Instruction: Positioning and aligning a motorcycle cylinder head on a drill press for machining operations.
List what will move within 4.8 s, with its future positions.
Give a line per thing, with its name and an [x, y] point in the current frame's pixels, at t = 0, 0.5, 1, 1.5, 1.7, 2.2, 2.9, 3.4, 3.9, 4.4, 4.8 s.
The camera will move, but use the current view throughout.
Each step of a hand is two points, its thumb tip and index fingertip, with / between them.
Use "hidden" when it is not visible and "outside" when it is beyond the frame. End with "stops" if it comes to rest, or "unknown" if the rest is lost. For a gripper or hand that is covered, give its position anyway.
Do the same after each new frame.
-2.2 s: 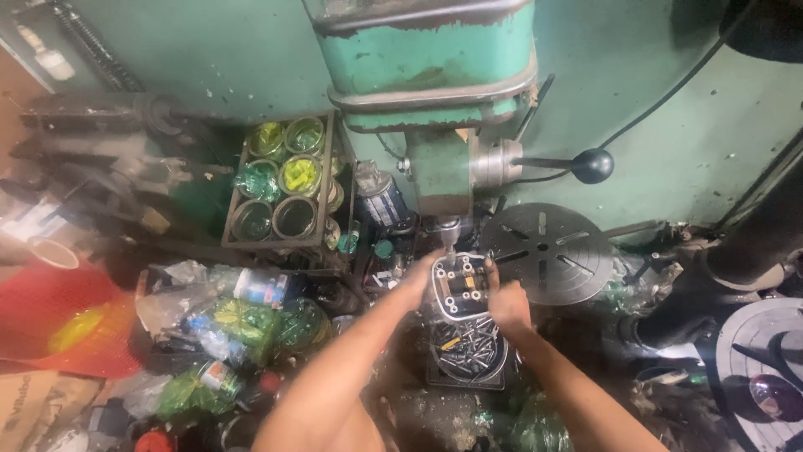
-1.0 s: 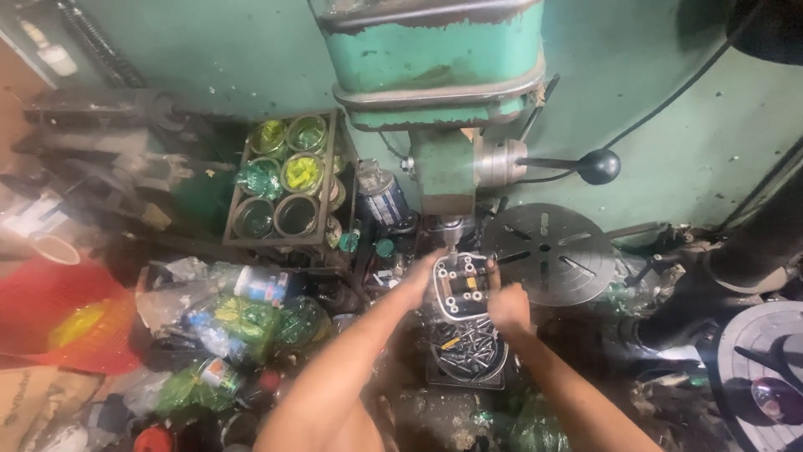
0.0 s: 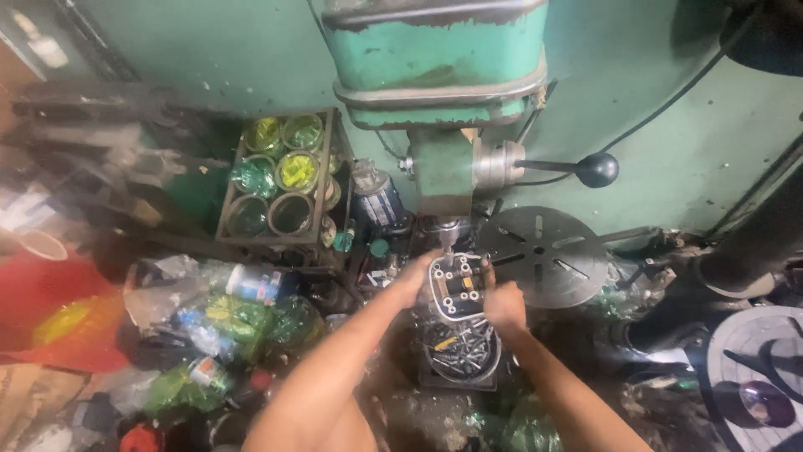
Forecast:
right hand: [483, 263]/[490, 300] [478, 259]/[482, 301] [483, 262]/[487, 303] [476, 280]/[481, 303] [477, 281]/[482, 303] [482, 271]/[486, 302] [479, 276]/[478, 292] [481, 268]/[482, 308] [477, 268]/[483, 311] [480, 270]/[483, 308] [481, 280]/[485, 310]

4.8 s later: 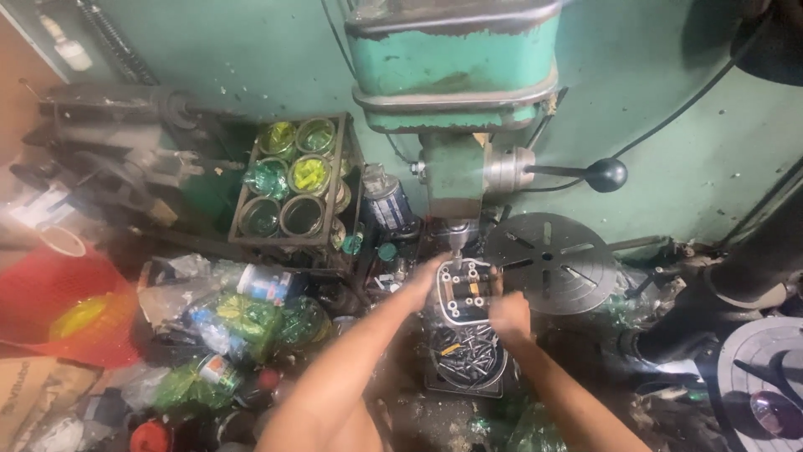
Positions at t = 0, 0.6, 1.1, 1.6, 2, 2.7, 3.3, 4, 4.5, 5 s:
right hand: [488, 283]/[492, 313] [484, 294]/[487, 309] [484, 263]/[489, 307] [487, 270]/[487, 310] [491, 270]/[492, 309] [488, 267]/[490, 304] stops

